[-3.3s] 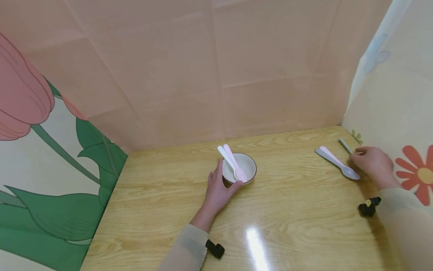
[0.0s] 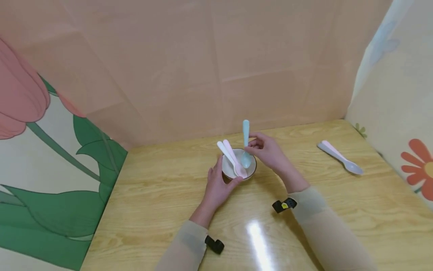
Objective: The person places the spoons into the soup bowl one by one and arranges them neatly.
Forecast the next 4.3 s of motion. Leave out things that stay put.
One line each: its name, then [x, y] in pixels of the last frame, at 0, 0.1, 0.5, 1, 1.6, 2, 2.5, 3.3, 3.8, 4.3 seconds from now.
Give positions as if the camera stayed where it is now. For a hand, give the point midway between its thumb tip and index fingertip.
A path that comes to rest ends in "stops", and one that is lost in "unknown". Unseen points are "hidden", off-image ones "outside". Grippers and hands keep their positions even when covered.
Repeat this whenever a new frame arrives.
mint green plastic spoon: [246, 144] [245, 146] [241, 151] [239, 154] [239, 157] stops
right hand: [254, 143] [252, 145] [249, 150] [247, 152] [247, 153] [247, 154] [246, 155] [247, 155] [258, 148] [279, 143]

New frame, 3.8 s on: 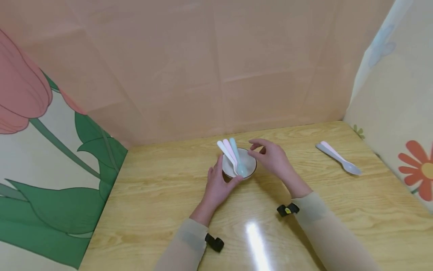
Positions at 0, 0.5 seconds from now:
right hand: [257, 147] [279, 142]

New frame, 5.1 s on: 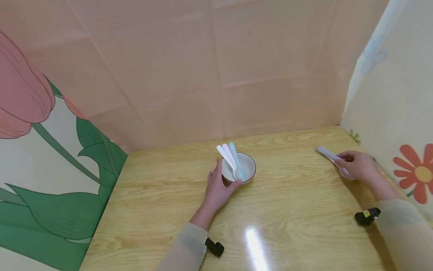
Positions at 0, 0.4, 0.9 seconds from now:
blue-gray plastic spoon: [338, 159] [335, 155] [322, 149]
right hand: [346, 158] [342, 154] [329, 148]

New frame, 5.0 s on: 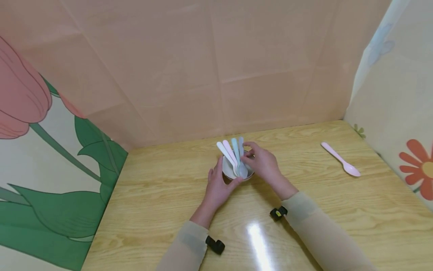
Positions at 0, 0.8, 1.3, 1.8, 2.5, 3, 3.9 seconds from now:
right hand: [251, 151] [249, 154] [249, 154] [249, 154] [259, 149] [273, 143] [305, 132]

